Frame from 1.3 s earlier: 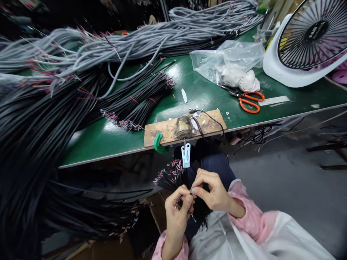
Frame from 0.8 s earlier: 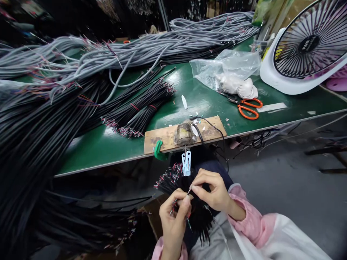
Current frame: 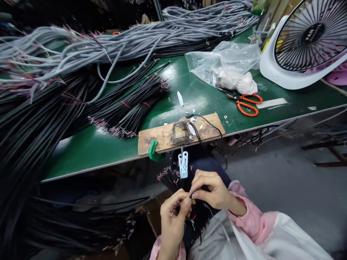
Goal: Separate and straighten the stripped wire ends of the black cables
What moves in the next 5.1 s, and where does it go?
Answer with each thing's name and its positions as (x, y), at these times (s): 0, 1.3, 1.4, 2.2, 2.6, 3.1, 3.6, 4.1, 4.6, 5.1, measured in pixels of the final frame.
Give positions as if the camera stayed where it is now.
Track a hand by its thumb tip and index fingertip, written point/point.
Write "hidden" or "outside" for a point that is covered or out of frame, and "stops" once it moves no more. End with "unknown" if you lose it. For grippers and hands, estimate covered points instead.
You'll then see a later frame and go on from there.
bundle of short black cables with stripped ends: (185, 194) (182, 202) (181, 202) (183, 200) (180, 195) (183, 191) (182, 188) (181, 186) (181, 186) (176, 184)
left hand: (190, 195)/(193, 208) (192, 205)/(191, 223) (190, 206)/(190, 222) (182, 199)/(184, 213) (182, 195)/(181, 208) (185, 194)/(183, 207) (186, 190)/(183, 203) (185, 184)/(184, 196) (185, 186)/(183, 194) (185, 184)/(183, 193)
right hand: (191, 198)/(189, 198) (188, 201)/(197, 207) (187, 203)/(194, 209) (185, 196)/(184, 202) (186, 192)/(183, 194) (189, 187)/(184, 190) (188, 186)/(185, 190) (184, 182)/(186, 185) (187, 182)/(187, 187) (183, 152)/(177, 169)

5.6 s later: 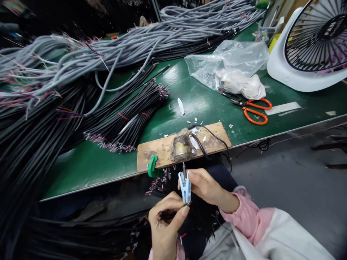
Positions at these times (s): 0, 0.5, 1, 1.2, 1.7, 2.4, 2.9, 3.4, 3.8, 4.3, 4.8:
bundle of short black cables with stripped ends: (180, 205) (181, 212) (187, 228) (187, 230) (186, 228) (184, 227) (184, 228) (185, 223) (186, 226) (186, 224) (188, 227)
left hand: (189, 203)/(187, 215) (190, 211)/(190, 222) (193, 230)/(195, 237) (186, 235)/(190, 240) (186, 233)/(188, 245) (182, 231)/(186, 240) (184, 235)/(187, 252) (191, 232)/(190, 251) (190, 239)/(190, 253) (190, 233)/(191, 251) (184, 243)/(188, 256)
right hand: (188, 172)/(180, 191) (194, 191)/(195, 197) (193, 234)/(205, 238) (200, 229)/(200, 233) (194, 238)/(197, 249) (191, 235)/(188, 240) (191, 241)/(186, 240) (196, 233)/(190, 238) (192, 233)/(192, 240) (195, 233)/(191, 238) (197, 217)/(191, 224)

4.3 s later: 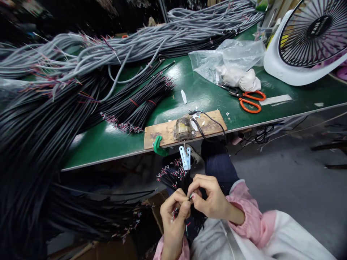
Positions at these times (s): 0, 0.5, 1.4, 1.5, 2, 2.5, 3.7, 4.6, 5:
bundle of short black cables with stripped ends: (184, 191) (187, 193) (183, 191) (183, 191) (179, 191) (181, 192) (187, 186) (187, 178) (189, 185)
left hand: (188, 197)/(188, 213) (183, 203)/(185, 215) (184, 196)/(186, 209) (184, 195)/(186, 207) (174, 194)/(177, 206) (178, 195)/(182, 208) (184, 191)/(187, 204) (186, 182)/(188, 191) (192, 192)/(189, 203)
right hand: (192, 196)/(189, 200) (194, 185)/(189, 190) (190, 194)/(188, 198) (191, 194)/(188, 197) (192, 194)/(192, 200) (187, 187)/(187, 192) (187, 190)/(187, 193) (191, 182)/(188, 174) (195, 187)/(192, 184)

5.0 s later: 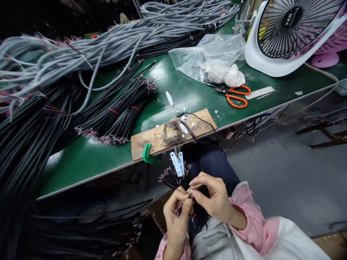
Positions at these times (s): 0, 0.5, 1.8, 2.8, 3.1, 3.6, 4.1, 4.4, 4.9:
left hand: (189, 196)/(188, 207) (188, 202)/(188, 214) (185, 203)/(190, 214) (188, 199)/(191, 205) (187, 206)/(191, 212) (183, 202)/(184, 205) (186, 202)/(187, 205) (183, 202)/(184, 203) (183, 200)/(184, 199)
right hand: (191, 191)/(188, 188) (198, 199)/(195, 199) (190, 198)/(185, 198) (192, 195)/(188, 199) (198, 182)/(196, 184) (187, 196)/(184, 196) (192, 193)/(186, 195) (185, 200)/(182, 194) (184, 198)/(182, 195)

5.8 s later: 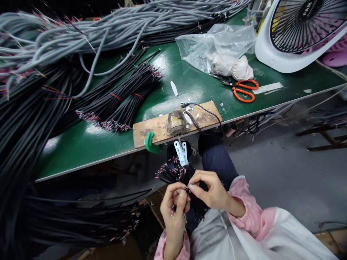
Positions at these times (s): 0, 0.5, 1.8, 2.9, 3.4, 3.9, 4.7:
left hand: (183, 189)/(183, 190) (188, 192)/(191, 201) (185, 193)/(188, 203) (187, 190)/(187, 203) (186, 191)/(186, 206) (185, 193)/(184, 209) (187, 191)/(188, 204)
right hand: (189, 187)/(188, 191) (190, 189)/(193, 195) (195, 189)/(189, 191) (190, 190)/(188, 193) (190, 195)/(186, 194) (190, 203)/(186, 196) (189, 190)/(190, 195)

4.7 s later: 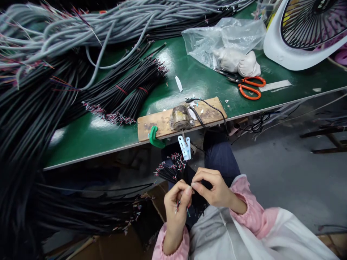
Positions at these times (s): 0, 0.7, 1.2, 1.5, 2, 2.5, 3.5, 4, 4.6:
bundle of short black cables with stripped ends: (183, 181) (184, 185) (185, 190) (185, 190) (186, 190) (186, 186) (188, 176) (188, 171) (187, 173)
left hand: (189, 186)/(190, 199) (190, 192)/(191, 201) (195, 195)/(195, 204) (196, 196)/(195, 204) (191, 195)/(194, 205) (193, 191)/(192, 192) (186, 185)/(188, 194) (189, 180)/(190, 189) (183, 180)/(185, 189)
right hand: (192, 185)/(192, 190) (195, 187)/(196, 193) (203, 180)/(202, 188) (195, 194)/(196, 197) (196, 197)/(193, 194) (197, 191)/(195, 194) (192, 176)/(190, 181) (191, 176)/(191, 180) (194, 168)/(191, 170)

